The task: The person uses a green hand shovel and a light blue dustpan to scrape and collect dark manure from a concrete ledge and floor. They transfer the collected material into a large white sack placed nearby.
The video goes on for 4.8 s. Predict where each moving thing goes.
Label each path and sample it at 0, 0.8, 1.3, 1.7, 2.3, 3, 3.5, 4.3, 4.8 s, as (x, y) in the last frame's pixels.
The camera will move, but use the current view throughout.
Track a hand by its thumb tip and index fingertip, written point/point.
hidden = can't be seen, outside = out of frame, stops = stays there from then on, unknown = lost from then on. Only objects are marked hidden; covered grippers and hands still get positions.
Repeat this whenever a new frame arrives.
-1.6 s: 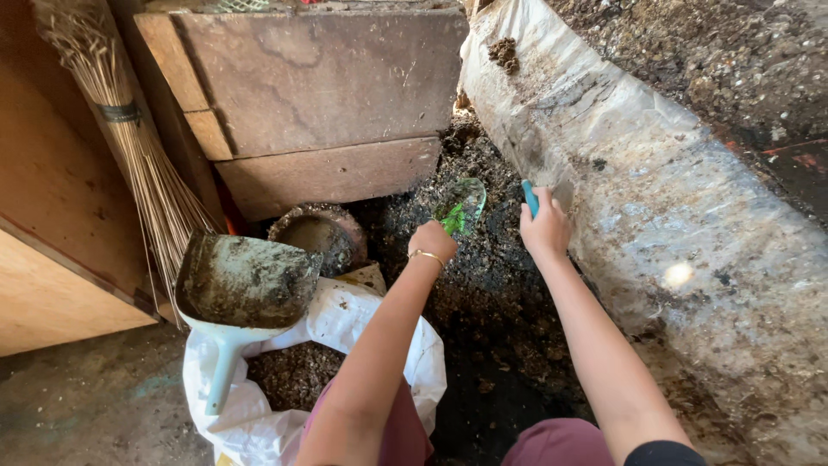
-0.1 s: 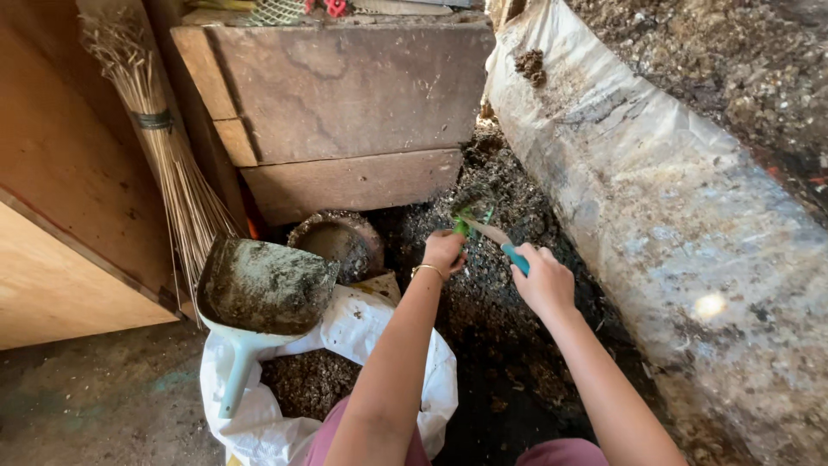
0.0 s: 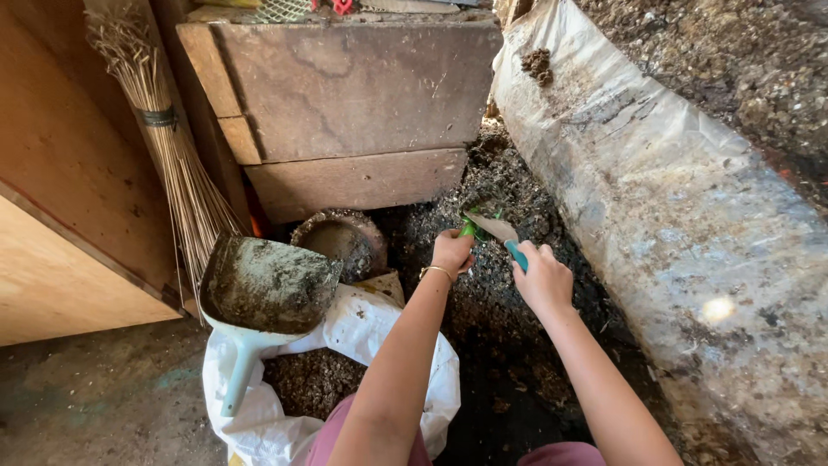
green hand shovel: (475, 216) (479, 219) (469, 217) (466, 207) (474, 196) (474, 199) (472, 205) (478, 203) (476, 193)
teal-handled metal scraper: (505, 237) (488, 229) (481, 206) (509, 205) (511, 244) (531, 189) (511, 216) (536, 198) (502, 225)
right hand: (515, 264)/(518, 252) (497, 257)/(503, 245) (491, 235)/(498, 226) (521, 221)/(527, 217) (517, 277)/(523, 266) (530, 218)/(541, 209) (519, 247)/(525, 234) (532, 225)/(542, 218) (508, 260)/(510, 246)

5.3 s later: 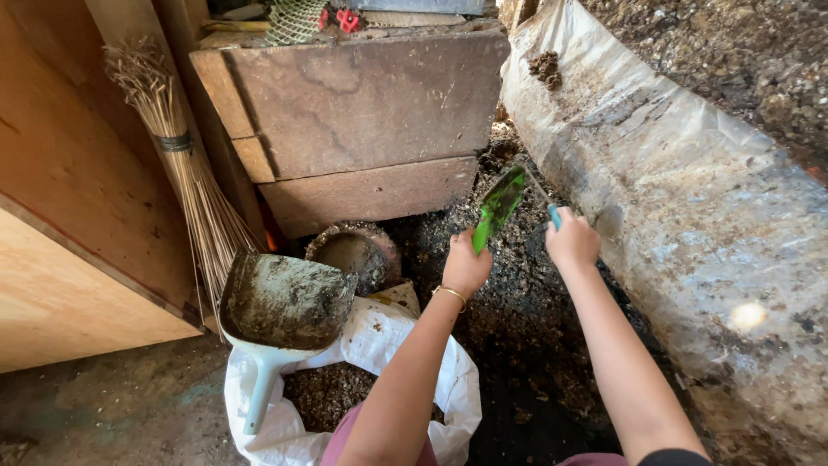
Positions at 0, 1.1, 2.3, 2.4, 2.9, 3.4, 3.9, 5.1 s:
green hand shovel: (498, 207) (466, 213) (461, 220) (464, 217) (464, 220) (467, 221) (463, 223) (443, 239)
teal-handled metal scraper: (545, 199) (553, 160) (522, 174) (499, 180) (529, 169) (496, 182) (429, 92) (281, 18)
left hand: (485, 253)/(473, 236) (464, 256)/(452, 242) (458, 257)/(449, 246) (458, 257)/(449, 246) (461, 257)/(450, 247) (466, 259)/(454, 251) (460, 254)/(450, 249) (456, 251)/(439, 250)
right hand: (547, 227)/(555, 218) (534, 192)/(547, 185) (507, 198)/(517, 190) (503, 200)/(514, 191) (508, 200)/(521, 191) (509, 200)/(521, 191) (471, 136)/(470, 113) (307, 76)/(294, 51)

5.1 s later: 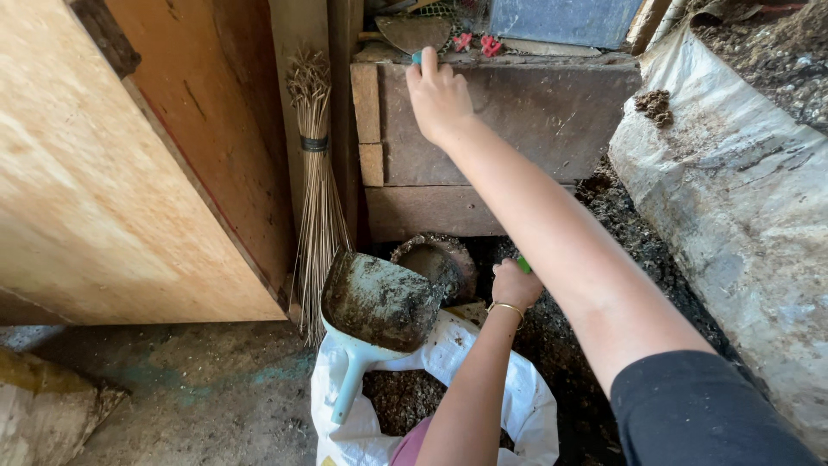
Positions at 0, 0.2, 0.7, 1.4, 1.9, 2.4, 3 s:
green hand shovel: (523, 263) (520, 255) (518, 261) (474, 245) (466, 241) (481, 239) (486, 239)
teal-handled metal scraper: (415, 43) (418, 48) (427, 84) (530, 316) (497, 320) (479, 313) (475, 323)
left hand: (536, 276)/(516, 273) (526, 275)/(515, 272) (525, 278)/(511, 272) (462, 276)/(458, 271) (456, 275)/(442, 265) (477, 271)/(461, 260) (480, 272)/(466, 263)
right hand: (427, 95)/(419, 72) (429, 125)/(411, 69) (454, 141)/(435, 114) (544, 330)/(544, 317) (501, 328)/(501, 317) (469, 325)/(472, 321) (466, 324)/(480, 298)

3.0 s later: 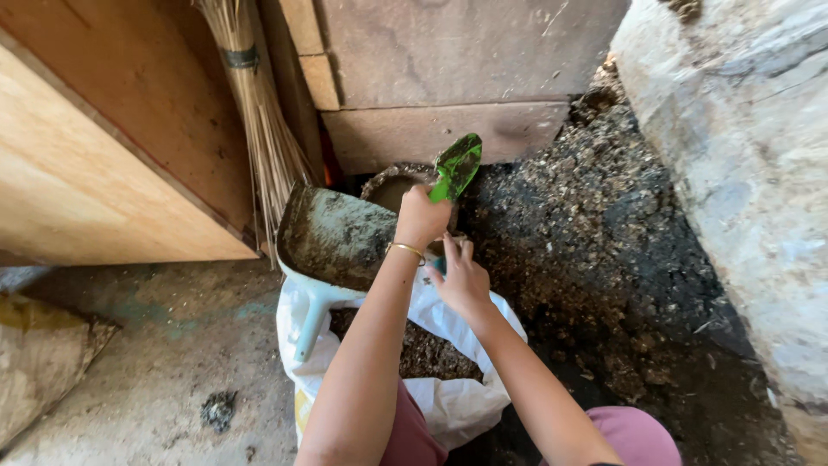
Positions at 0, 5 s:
green hand shovel: (455, 168) (628, 419)
teal-handled metal scraper: (441, 260) (444, 282)
right hand: (430, 261)/(449, 233) outside

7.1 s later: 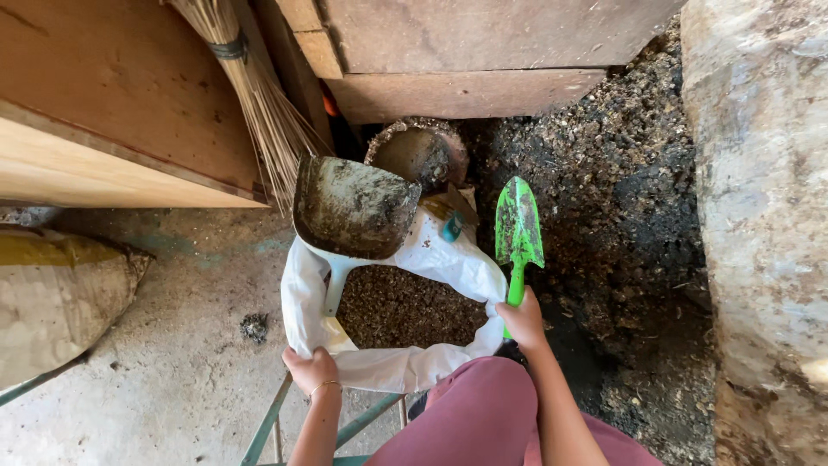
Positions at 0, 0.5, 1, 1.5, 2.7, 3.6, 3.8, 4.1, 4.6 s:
green hand shovel: (519, 236) (490, 255) (486, 267) (499, 283) (516, 269) (717, 343) (760, 392) (750, 439) (816, 459)
light blue dustpan: (354, 217) (354, 217) (354, 217) (354, 217) (369, 224) (609, 281) (596, 279) (546, 271) (549, 261)
large white sack: (395, 308) (366, 301) (351, 296) (318, 285) (317, 302) stops
left hand: (315, 357)/(300, 346) (267, 322)/(246, 305) (256, 285)/(240, 264) (215, 248)/(213, 225) (350, 300)/(338, 297) (567, 370)/(568, 348) (558, 356)/(562, 341) (531, 353)/(533, 338) (531, 342)/(542, 323)
right hand: (501, 307)/(509, 301) (474, 324)/(492, 314) (473, 332)/(498, 323) (496, 342)/(516, 342) (520, 321)/(527, 317) (661, 378)/(661, 377) (688, 439)/(682, 422) outside/(664, 447) outside

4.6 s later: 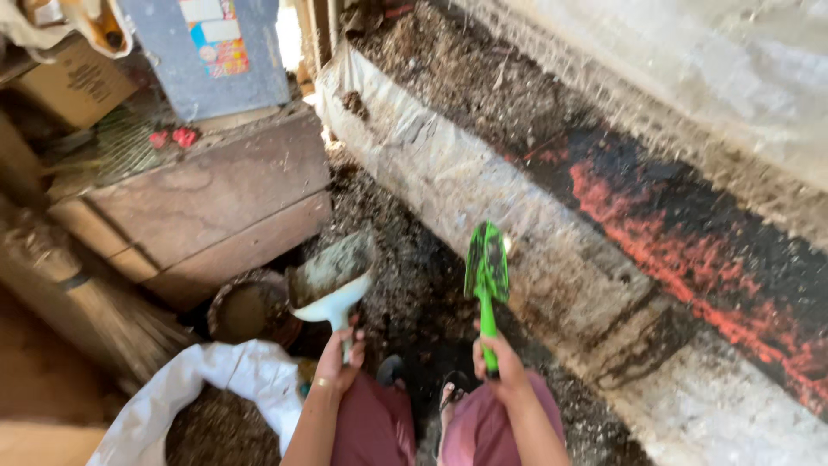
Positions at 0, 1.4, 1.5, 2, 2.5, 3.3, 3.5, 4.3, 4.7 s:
green hand shovel: (486, 274) (588, 114) (579, 110) (578, 117) (579, 127) (573, 135) (582, 131) (560, 148) (559, 139)
light blue dustpan: (333, 281) (457, 211) (461, 205) (465, 200) (464, 191) stops
left hand: (353, 328)/(356, 316) (443, 251)/(443, 248) (445, 246)/(446, 240) (449, 241)/(456, 239) (450, 230)/(452, 236) (447, 230)/(449, 230) (446, 229)/(445, 230) (445, 222)/(441, 221) (447, 221)/(442, 219)
right hand: (481, 337)/(473, 323) (590, 145)/(604, 116) (590, 142)/(595, 115) (583, 157)/(592, 130) (587, 169)/(595, 145) (569, 182)/(582, 153) (588, 174)/(599, 146) (557, 195)/(570, 167) (555, 183)/(569, 158)

